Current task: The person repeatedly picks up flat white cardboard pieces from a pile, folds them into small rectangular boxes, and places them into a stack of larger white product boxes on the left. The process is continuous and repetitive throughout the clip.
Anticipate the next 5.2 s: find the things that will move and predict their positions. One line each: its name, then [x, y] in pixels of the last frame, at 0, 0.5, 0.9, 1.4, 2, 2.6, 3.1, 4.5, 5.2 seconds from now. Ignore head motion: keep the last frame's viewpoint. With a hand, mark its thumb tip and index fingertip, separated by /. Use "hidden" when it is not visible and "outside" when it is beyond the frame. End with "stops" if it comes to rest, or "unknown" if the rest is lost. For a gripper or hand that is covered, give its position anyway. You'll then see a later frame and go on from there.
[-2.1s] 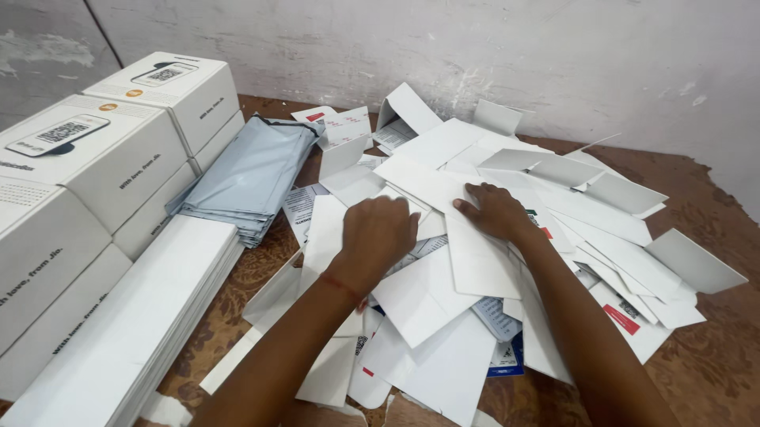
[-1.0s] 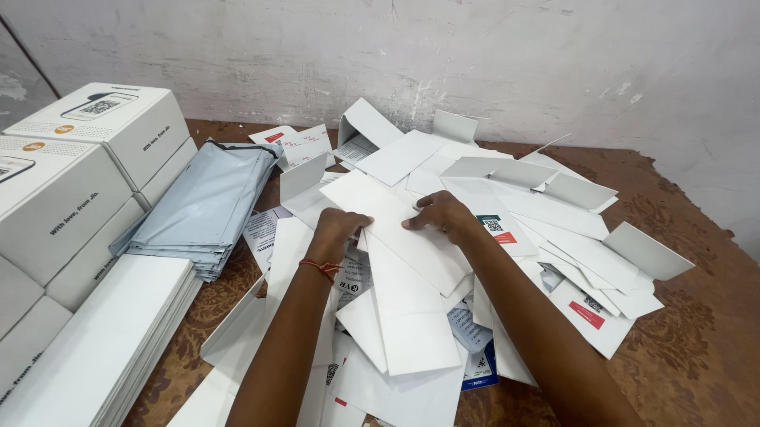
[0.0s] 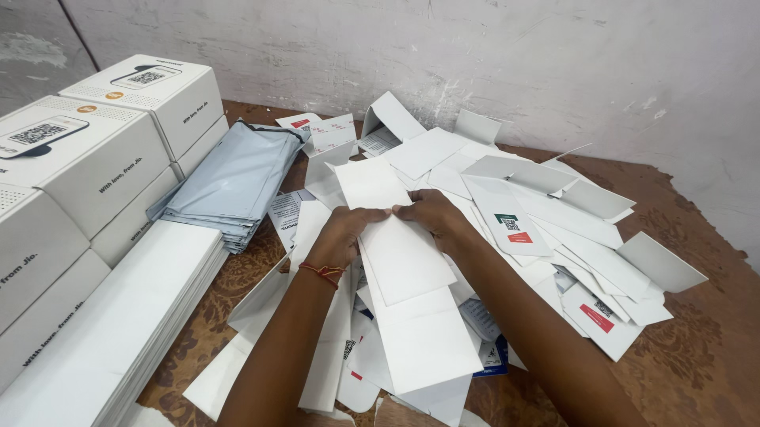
bunch of flat white cardboard pieces: [401, 270] [397, 201] [507, 100] [484, 155] [510, 127] [477, 98] [215, 252] [139, 286] [139, 286]
left hand: [386, 210]/[386, 211] [384, 163]/[380, 150] [504, 87]/[490, 71] [548, 71]/[519, 69] [512, 98]/[498, 81] [435, 183]/[431, 97] [179, 316]/[162, 251] [120, 420]/[132, 376] [400, 185]/[370, 162]
right hand: [395, 209]/[403, 204] [398, 161]/[434, 141] [528, 84]/[572, 48] [547, 102]/[555, 92] [523, 86]/[529, 79] [504, 65]/[495, 59] [221, 203]/[239, 186] [298, 181]/[295, 175] [416, 212]/[417, 200]

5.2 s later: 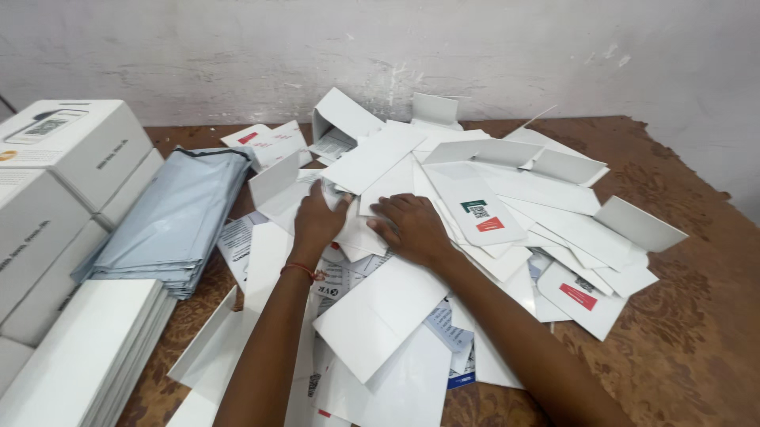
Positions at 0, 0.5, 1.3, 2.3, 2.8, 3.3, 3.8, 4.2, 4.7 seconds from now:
bunch of flat white cardboard pieces: [368, 166] [385, 176] [347, 211] [358, 223] [356, 109] [396, 176] [373, 177] [232, 223] outside
left hand: [353, 193]/[317, 174] [338, 180]/[337, 197] [300, 188]/[309, 174] [347, 230]/[340, 220] [336, 128]/[338, 115] [377, 122]/[373, 92] [398, 304]/[361, 211] [285, 327]/[236, 267] outside
right hand: [372, 221]/[375, 206] [410, 191]/[411, 198] [372, 236]/[376, 207] [375, 201]/[400, 210] [394, 123]/[400, 103] [401, 134]/[435, 87] [397, 120]/[464, 45] [307, 129]/[350, 93] [128, 300]/[149, 267]

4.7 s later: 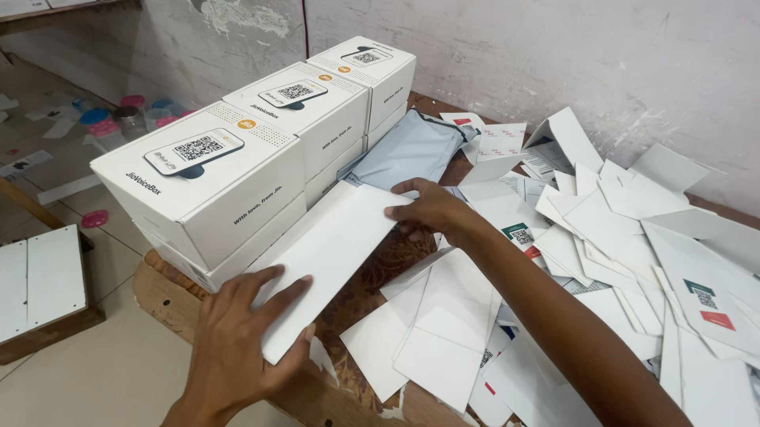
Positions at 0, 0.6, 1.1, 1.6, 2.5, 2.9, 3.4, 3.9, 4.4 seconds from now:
bunch of flat white cardboard pieces: [323, 261] [300, 264] [299, 256] stops
bunch of flat white cardboard pieces: hidden hidden hidden [591, 237] [589, 256] [554, 266] [548, 270] [550, 268] [668, 170]
left hand: [303, 332]/[304, 282] [289, 324]/[293, 292] [285, 326]/[293, 298] [520, 323]/[511, 306] [543, 227]/[539, 218] [538, 241]/[519, 213] [535, 238]/[526, 233] [544, 236]/[524, 216] [639, 155]/[584, 102]
right hand: [388, 213]/[396, 196] [366, 237]/[372, 201] [395, 213]/[391, 201] [561, 249]/[587, 227] [580, 303]/[574, 278] [573, 353]/[569, 314] [592, 259]/[617, 237] [567, 231]/[588, 238] [671, 179]/[692, 159]

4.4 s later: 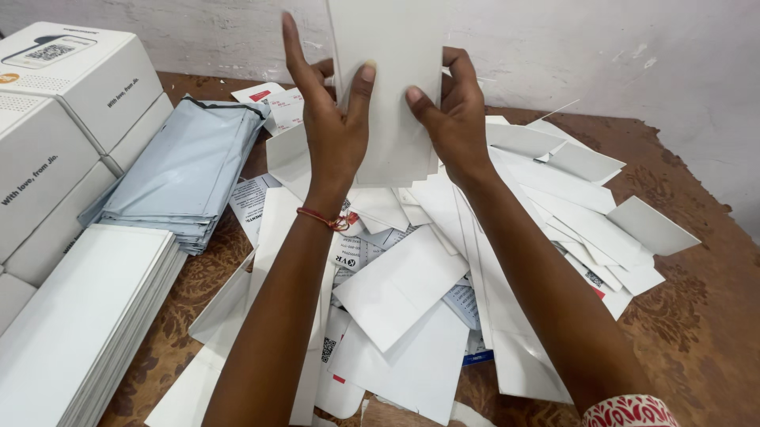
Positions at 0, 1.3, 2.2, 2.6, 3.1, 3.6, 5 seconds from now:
bunch of flat white cardboard pieces: [389, 83] [208, 207] [51, 358] [26, 363] [77, 298] stops
bunch of flat white cardboard pieces: hidden hidden hidden hidden hidden [496, 291] [378, 260]
left hand: [367, 74]/[293, 28] [214, 289]/[153, 241] outside/[62, 421] outside outside/[65, 398] [393, 267]/[380, 259] [363, 229]/[342, 219]
right hand: [410, 90]/[423, 62] [255, 127]/[258, 131] [138, 263]/[153, 218] [135, 267]/[156, 231] [312, 203]/[315, 187] [459, 281]/[480, 242] [396, 250]/[418, 218]

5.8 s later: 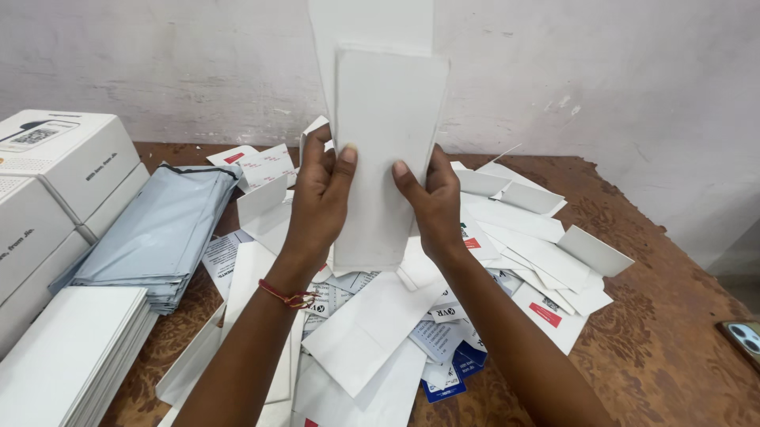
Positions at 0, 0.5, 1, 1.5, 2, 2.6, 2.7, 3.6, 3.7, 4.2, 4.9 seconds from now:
bunch of flat white cardboard pieces: [382, 148] [374, 199] [267, 232] [90, 395] [67, 405] [58, 419] [60, 422] [57, 377] stops
bunch of flat white cardboard pieces: hidden hidden hidden hidden hidden hidden hidden [378, 227] [382, 225] [369, 244] [348, 259]
left hand: [351, 149]/[350, 130] [343, 172]/[343, 149] [257, 351]/[208, 270] outside outside outside outside [368, 313]/[345, 320] [376, 264]/[355, 265] [347, 245]/[332, 273] [329, 276]/[326, 288]
right hand: [396, 163]/[400, 141] [368, 194]/[388, 164] [283, 190]/[277, 190] [128, 303]/[133, 284] [137, 301]/[134, 279] [159, 313]/[116, 288] [159, 313]/[116, 290] [391, 242]/[402, 223] [391, 242]/[402, 225] [380, 267]/[389, 241] [366, 277]/[373, 253]

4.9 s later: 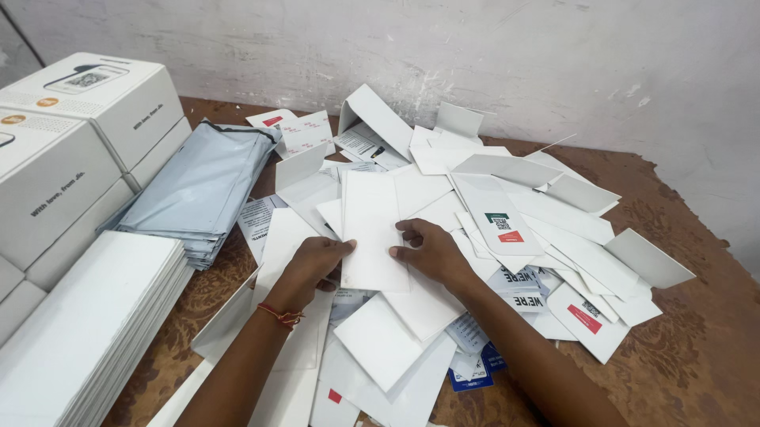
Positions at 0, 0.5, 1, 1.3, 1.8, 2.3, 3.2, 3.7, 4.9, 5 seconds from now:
bunch of flat white cardboard pieces: [374, 231] [398, 189] [445, 157] [445, 158] [381, 160] [140, 311] [57, 351] [43, 362] [85, 302] [85, 302]
left hand: [354, 246]/[349, 258] [384, 211]/[369, 181] [428, 154]/[407, 114] [429, 160]/[402, 117] [379, 277]/[323, 191] outside/[67, 361] outside/[43, 415] outside [342, 218]/[352, 224] [348, 224]/[354, 228]
right hand: [391, 252]/[401, 228] [418, 193]/[429, 164] [446, 154]/[463, 123] [443, 158]/[458, 135] [405, 122]/[400, 118] [200, 243]/[214, 215] [154, 265]/[168, 231] [155, 270]/[163, 232] [398, 238]/[389, 218] [404, 260]/[387, 237]

